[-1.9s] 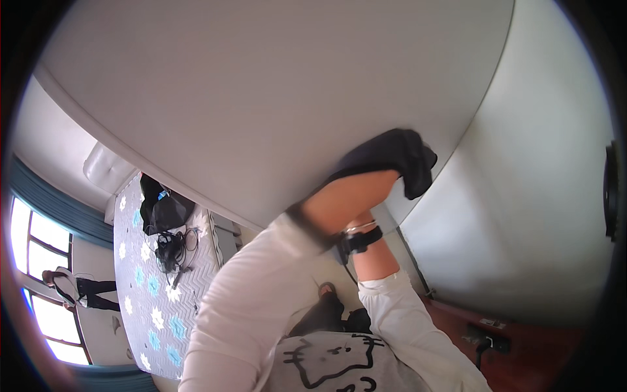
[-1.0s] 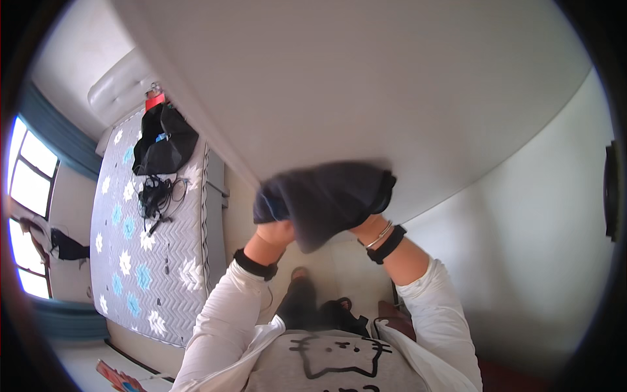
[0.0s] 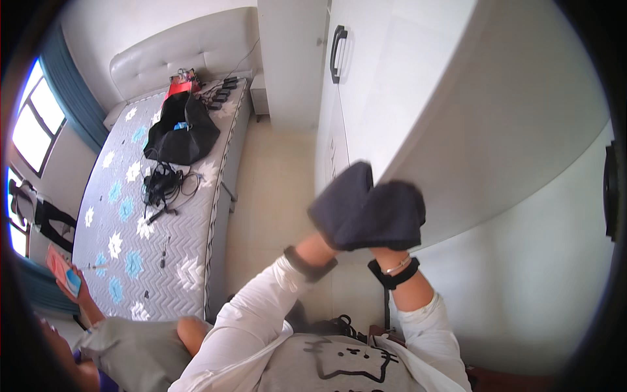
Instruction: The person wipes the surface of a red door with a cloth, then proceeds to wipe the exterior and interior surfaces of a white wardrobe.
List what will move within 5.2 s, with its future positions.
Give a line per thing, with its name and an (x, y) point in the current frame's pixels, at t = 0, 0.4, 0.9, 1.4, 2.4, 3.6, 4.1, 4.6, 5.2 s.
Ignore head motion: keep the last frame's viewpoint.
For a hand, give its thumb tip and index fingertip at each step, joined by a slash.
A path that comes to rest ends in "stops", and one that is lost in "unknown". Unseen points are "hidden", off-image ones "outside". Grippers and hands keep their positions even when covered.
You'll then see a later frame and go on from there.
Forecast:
dark gray and blue cleaning cloth: (368, 211) (398, 138) (385, 140) (385, 117) (415, 54) (378, 122) (377, 129) (369, 110) (394, 71)
left hand: (382, 206)/(377, 175) (412, 135)/(415, 115) (395, 139)/(404, 120) (391, 99)/(402, 90) (403, 58)/(411, 57) (370, 138)/(388, 126) (361, 149)/(375, 144) (364, 121)/(373, 116) (383, 79)/(395, 69)
right hand: (357, 214)/(370, 189) (382, 165)/(400, 133) (382, 145)/(397, 129) (367, 141)/(383, 128) unknown

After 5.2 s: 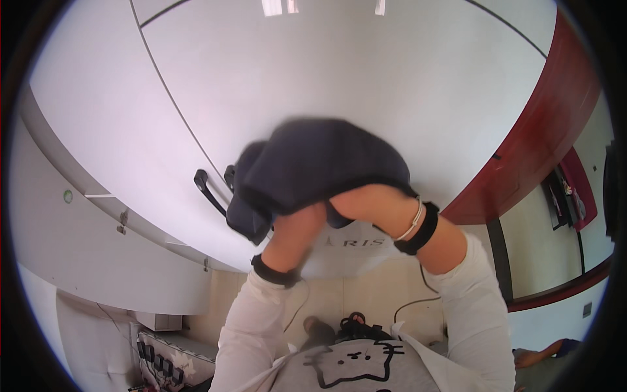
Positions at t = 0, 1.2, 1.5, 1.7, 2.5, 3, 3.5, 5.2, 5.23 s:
dark gray and blue cleaning cloth: (313, 169) (364, 186) (374, 200) (335, 216) (362, 219) (337, 232) (336, 224) (275, 205) (271, 206)
left hand: (320, 190)/(314, 166) (376, 199)/(393, 170) (393, 215)/(401, 199) (335, 216)/(345, 199) (368, 224)/(378, 212) (339, 233)/(348, 223) (332, 222)/(336, 211) (284, 207)/(271, 190) (281, 206)/(268, 189)
right hand: (331, 183)/(323, 159) (358, 189)/(367, 169) (348, 208)/(354, 188) (331, 220)/(331, 207) (349, 226)/(350, 212) (338, 245)/(334, 236) (335, 230)/(334, 213) (291, 212)/(275, 200) (289, 211)/(273, 200)

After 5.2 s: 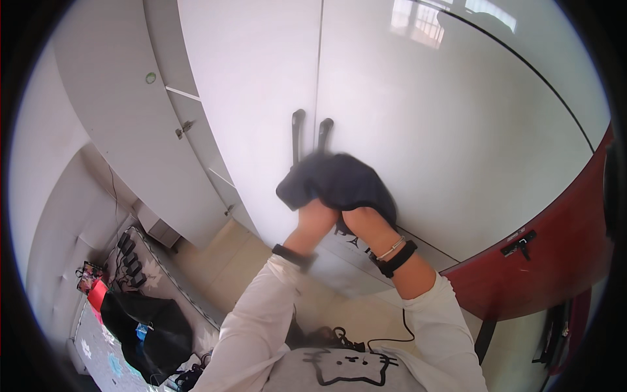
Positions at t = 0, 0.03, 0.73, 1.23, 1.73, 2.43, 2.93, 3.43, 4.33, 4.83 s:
dark gray and blue cleaning cloth: (337, 185) (334, 183) (312, 182) (315, 180) (323, 143) (306, 124) (323, 162) (316, 104) (267, 154) (286, 120)
left hand: (342, 191)/(341, 170) (341, 189)/(340, 168) (326, 185)/(333, 168) (317, 193)/(322, 173) (320, 168)/(326, 142) (309, 147)/(311, 117) (329, 170)/(342, 156) (305, 121)/(299, 93) (267, 172)/(270, 151) (286, 142)/(291, 118)
right hand: (346, 198)/(339, 181) (346, 196)/(339, 179) (321, 193)/(324, 173) (309, 189)/(321, 166) (310, 155)/(315, 135) (293, 136)/(301, 112) (329, 189)/(343, 167) (289, 119)/(296, 102) (251, 162)/(261, 142) (268, 145)/(288, 116)

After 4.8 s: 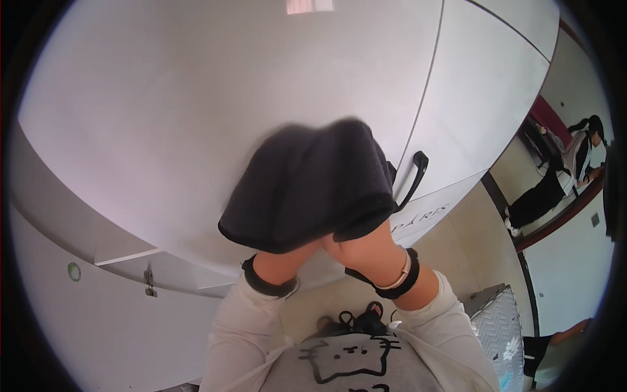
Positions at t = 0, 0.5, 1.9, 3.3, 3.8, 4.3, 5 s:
dark gray and blue cleaning cloth: (309, 184) (298, 215) (210, 225) (179, 230) (180, 232) (154, 245) (102, 280)
left hand: (323, 205)/(314, 178) (305, 226)/(297, 202) (226, 236)/(201, 220) (188, 243)/(178, 230) (187, 246)/(181, 237) (154, 253)/(150, 255) (106, 285)/(94, 277)
right hand: (316, 226)/(315, 179) (315, 226)/(312, 188) (212, 236)/(191, 217) (177, 243)/(156, 227) (169, 240)/(160, 229) (161, 254)/(156, 243) (114, 281)/(105, 272)

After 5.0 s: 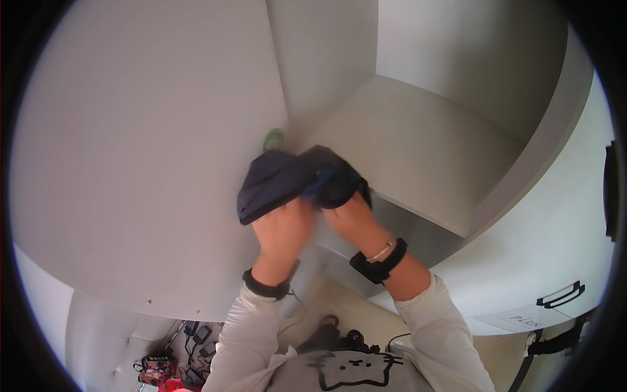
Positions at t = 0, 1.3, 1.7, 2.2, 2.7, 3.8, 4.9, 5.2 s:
dark gray and blue cleaning cloth: (302, 181) (203, 216) (177, 182) (135, 169) (162, 151) (115, 70) (187, 199) (187, 195)
left hand: (302, 191)/(296, 171) (180, 246)/(156, 230) (160, 206)/(149, 181) (113, 181)/(88, 157) (165, 149)/(147, 107) (80, 78)/(57, 64) (163, 208)/(154, 181) (168, 229)/(154, 210)
right hand: (318, 196)/(314, 178) (231, 182)/(252, 149) (213, 169)/(218, 132) (175, 162)/(180, 114) (200, 130)/(208, 90) (190, 15)/outside (201, 168)/(188, 137) (231, 161)/(231, 131)

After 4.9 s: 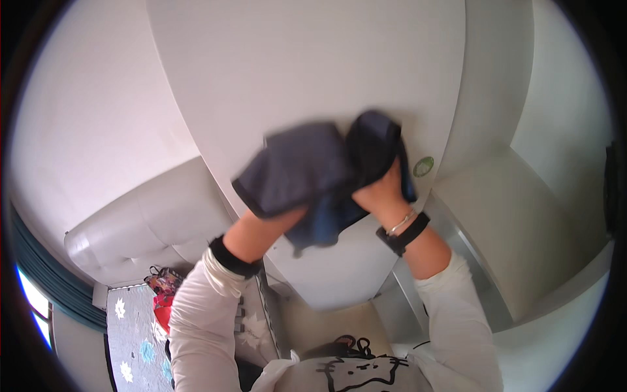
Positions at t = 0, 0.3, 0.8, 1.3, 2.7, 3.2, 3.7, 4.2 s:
dark gray and blue cleaning cloth: (328, 171) (326, 168) (325, 231) (319, 253) (332, 260) (325, 153) (312, 177) (297, 65)
left hand: (304, 167)/(312, 141) (294, 185)/(294, 164) (289, 243)/(292, 223) (312, 257)/(316, 243) (327, 258)/(330, 247) (301, 165)/(305, 141) (292, 177)/(300, 155) (255, 48)/(236, 24)
right hand: (349, 153)/(352, 122) (374, 160)/(386, 136) (357, 212)/(367, 196) (337, 243)/(342, 229) (348, 247)/(354, 237) (376, 140)/(389, 109) (348, 165)/(356, 132) (383, 20)/outside

